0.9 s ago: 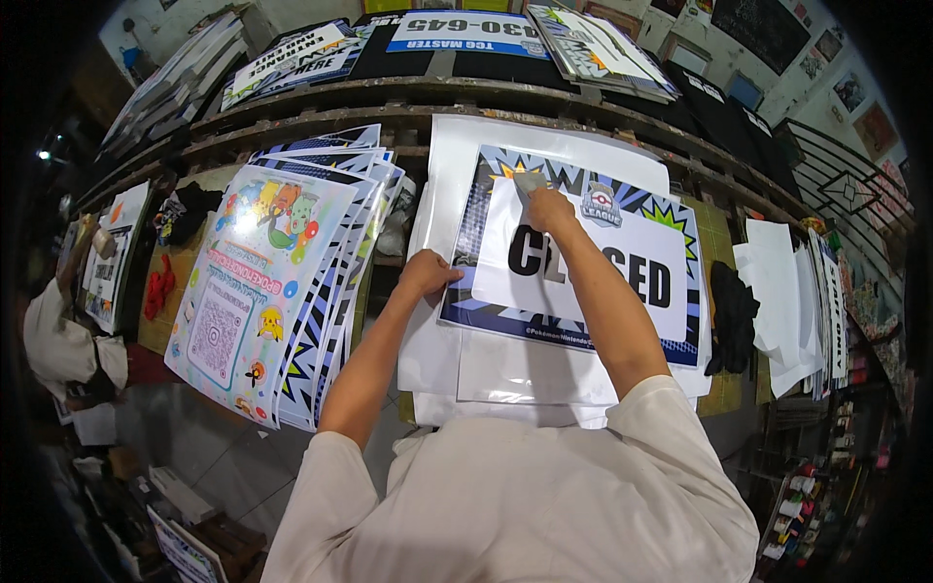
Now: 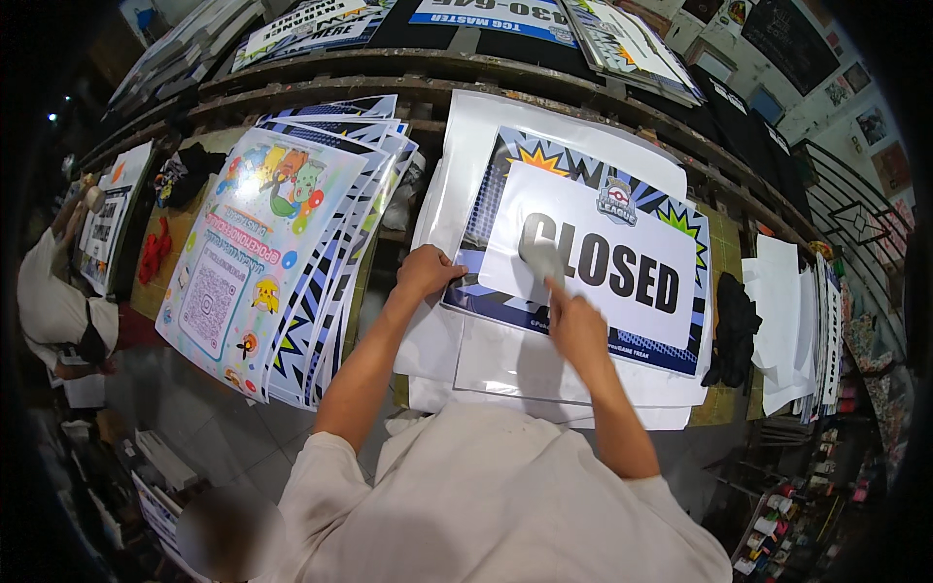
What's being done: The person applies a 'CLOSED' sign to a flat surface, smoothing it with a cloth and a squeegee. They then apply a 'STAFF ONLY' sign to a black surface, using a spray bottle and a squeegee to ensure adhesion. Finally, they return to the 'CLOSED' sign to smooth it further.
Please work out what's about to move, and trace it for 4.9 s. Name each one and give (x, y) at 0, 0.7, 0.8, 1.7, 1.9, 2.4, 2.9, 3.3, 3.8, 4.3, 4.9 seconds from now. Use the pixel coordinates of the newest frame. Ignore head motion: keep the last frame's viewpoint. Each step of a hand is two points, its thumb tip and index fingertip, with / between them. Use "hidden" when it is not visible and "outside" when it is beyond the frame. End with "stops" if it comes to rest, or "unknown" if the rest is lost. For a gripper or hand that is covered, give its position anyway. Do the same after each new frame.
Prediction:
gray flat-bladed scraper (squeegee): (545, 264) (529, 253) (528, 239) (530, 154) (527, 148) (515, 245) (498, 316) (495, 260) (504, 208) (507, 175) (511, 150)
left hand: (464, 274)/(443, 276) (469, 281)/(447, 277) (469, 283)/(447, 277) (470, 287)/(448, 279) (469, 286)/(447, 279) (467, 290)/(444, 284) (469, 314)/(452, 318) (469, 317)/(454, 316) (473, 319)/(457, 324) stops
right hand: (552, 306)/(551, 279) (536, 285)/(529, 266) (534, 268)/(528, 252) (534, 174)/(527, 167) (533, 168)/(534, 163) (520, 274)/(518, 256) (499, 362)/(501, 330) (493, 304)/(498, 273) (506, 243)/(505, 225) (508, 201)/(506, 190) (513, 172)/(515, 169)

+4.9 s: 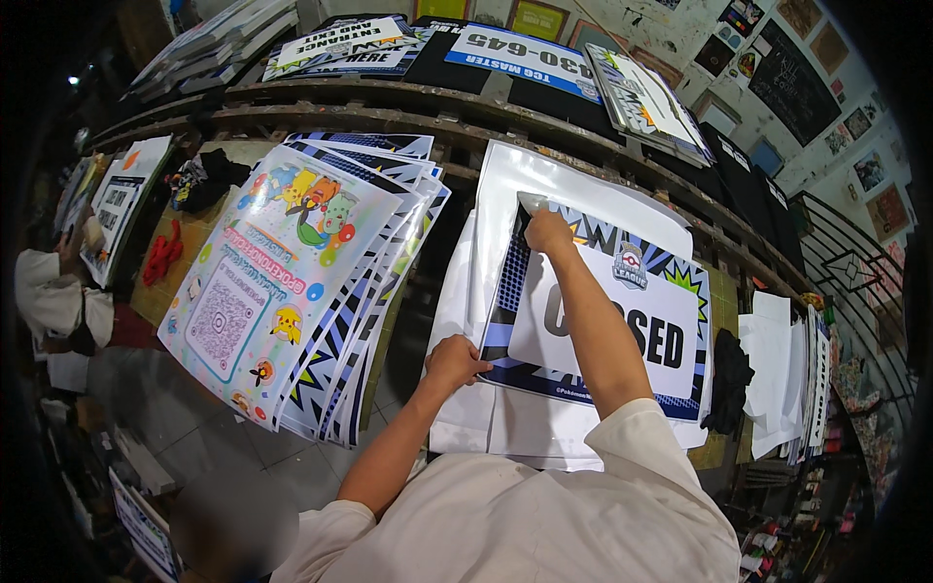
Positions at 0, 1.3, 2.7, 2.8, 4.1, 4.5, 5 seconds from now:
gray flat-bladed scraper (squeegee): (534, 206) (586, 328) (563, 311) (557, 308) (556, 271) (540, 256) (567, 249)
left hand: (490, 368)/(474, 371) (537, 413)/(531, 369) (544, 409)/(533, 364) stops
right hand: (534, 227)/(534, 224) (606, 350)/(593, 335) (585, 331)/(571, 315) (581, 326)/(566, 311) (574, 287)/(564, 275) (557, 271)/(550, 260) (587, 263)/(578, 251)

